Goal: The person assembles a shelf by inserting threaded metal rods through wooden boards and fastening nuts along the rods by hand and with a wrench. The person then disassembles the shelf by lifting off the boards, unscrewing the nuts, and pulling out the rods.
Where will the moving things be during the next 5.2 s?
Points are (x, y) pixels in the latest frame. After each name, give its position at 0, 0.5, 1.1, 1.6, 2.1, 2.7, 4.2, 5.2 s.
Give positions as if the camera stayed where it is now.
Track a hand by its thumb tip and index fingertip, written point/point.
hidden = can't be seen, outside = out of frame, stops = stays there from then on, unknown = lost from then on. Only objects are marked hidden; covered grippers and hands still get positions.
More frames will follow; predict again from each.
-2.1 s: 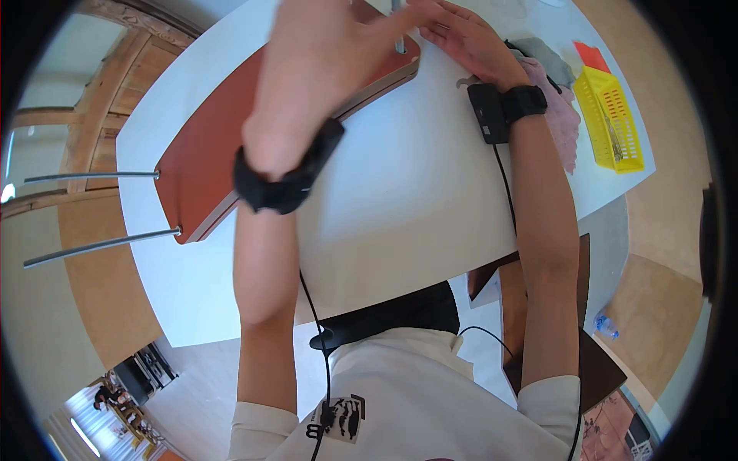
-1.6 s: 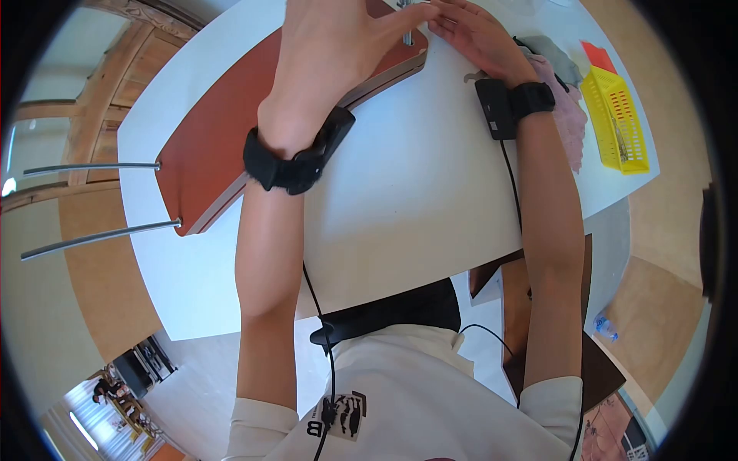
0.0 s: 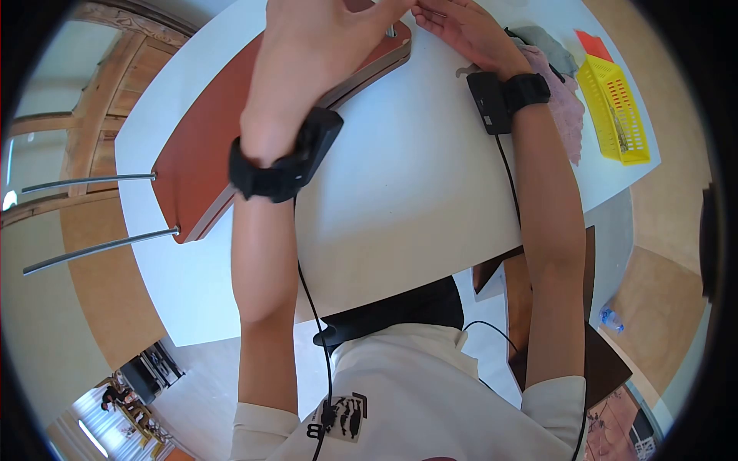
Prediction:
left hand: (355, 2)/outside (389, 5)/outside (375, 8)/outside outside (371, 7)/outside (370, 4)/outside (384, 8)/outside (380, 16)/outside

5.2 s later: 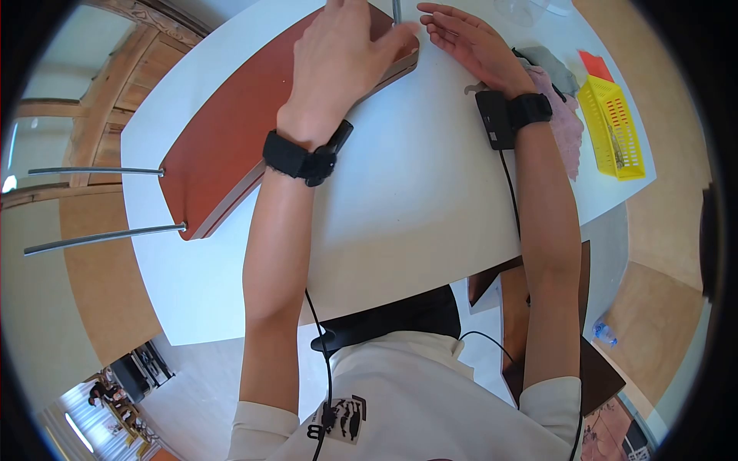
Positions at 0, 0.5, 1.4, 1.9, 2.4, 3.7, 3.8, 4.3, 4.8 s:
left hand: (401, 32)/outside (380, 25)/outside (364, 16)/outside (396, 28)/outside (398, 37)/outside (376, 33)/outside (368, 31)/outside (385, 26)/outside (378, 30)/outside

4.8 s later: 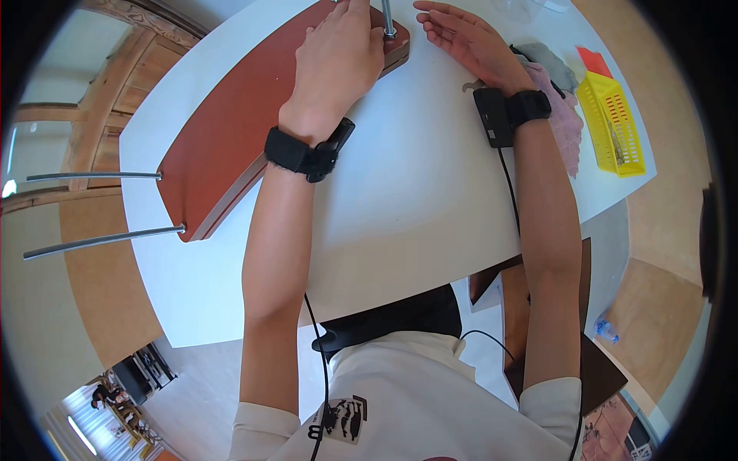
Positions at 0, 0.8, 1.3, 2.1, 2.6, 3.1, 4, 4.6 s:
left hand: (375, 28)/outside (380, 31)/outside (379, 28)/outside (357, 28)/(370, 14) (356, 28)/(362, 13) (390, 42)/(368, 32) (197, 242)/(204, 200) (160, 202)/(161, 186)
right hand: (436, 11)/(415, 6) (436, 11)/(416, 6) (435, 11)/(415, 6) (420, 4)/(394, 19) outside/(401, 10) (449, 1)/outside outside/(433, 19) outside/(429, 25)

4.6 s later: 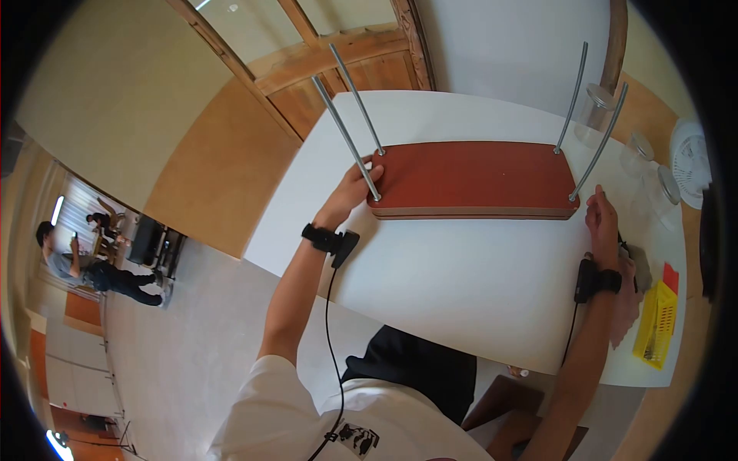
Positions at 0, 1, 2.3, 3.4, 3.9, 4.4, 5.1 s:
right hand: (600, 186)/(591, 203) (374, 197)/(382, 184) (379, 195)/(373, 180) (389, 183)/(377, 153) (385, 184)/(373, 152) (385, 182)/(378, 145) (387, 178)/(376, 144)

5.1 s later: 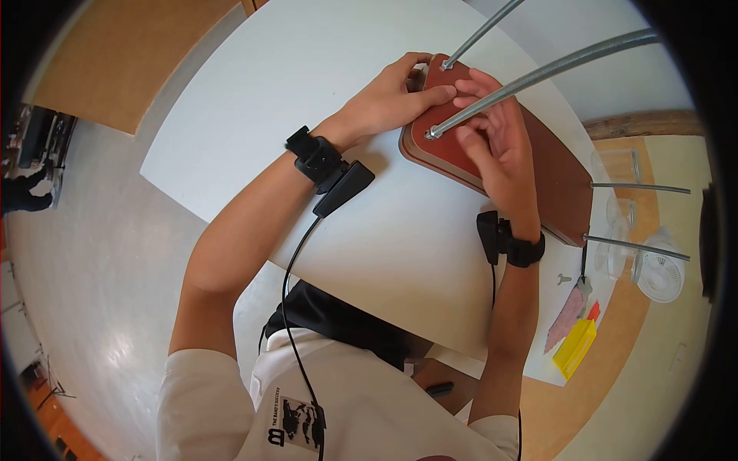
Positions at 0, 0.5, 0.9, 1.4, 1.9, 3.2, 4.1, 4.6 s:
right hand: (459, 131)/(470, 72) (450, 136)/(466, 71) (449, 134)/(469, 71) (455, 134)/(463, 74) (448, 137)/(466, 72) (446, 136)/(480, 68) stops

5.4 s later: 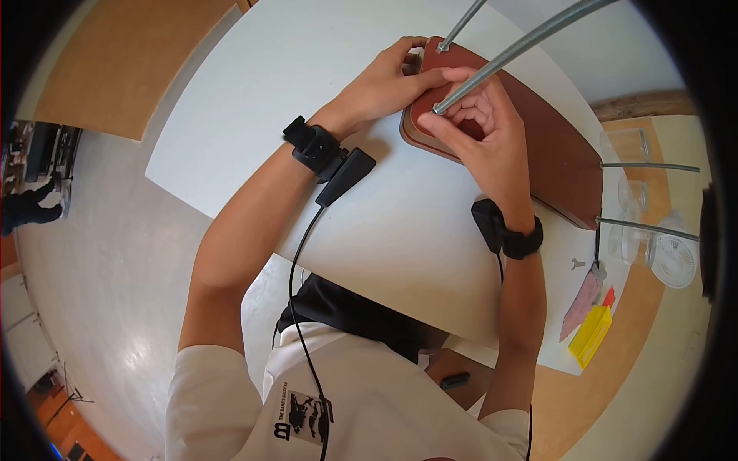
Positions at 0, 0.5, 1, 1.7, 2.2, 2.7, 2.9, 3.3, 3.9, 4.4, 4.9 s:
right hand: (431, 117)/(443, 70) (439, 116)/(451, 65) (435, 119)/(443, 69) (445, 118)/(446, 70) (441, 120)/(445, 68) (463, 103)/(462, 60) (498, 93)/(461, 60) (521, 87)/(462, 66) (517, 85)/(451, 73) (509, 87)/(466, 85) (507, 86)/(462, 77)

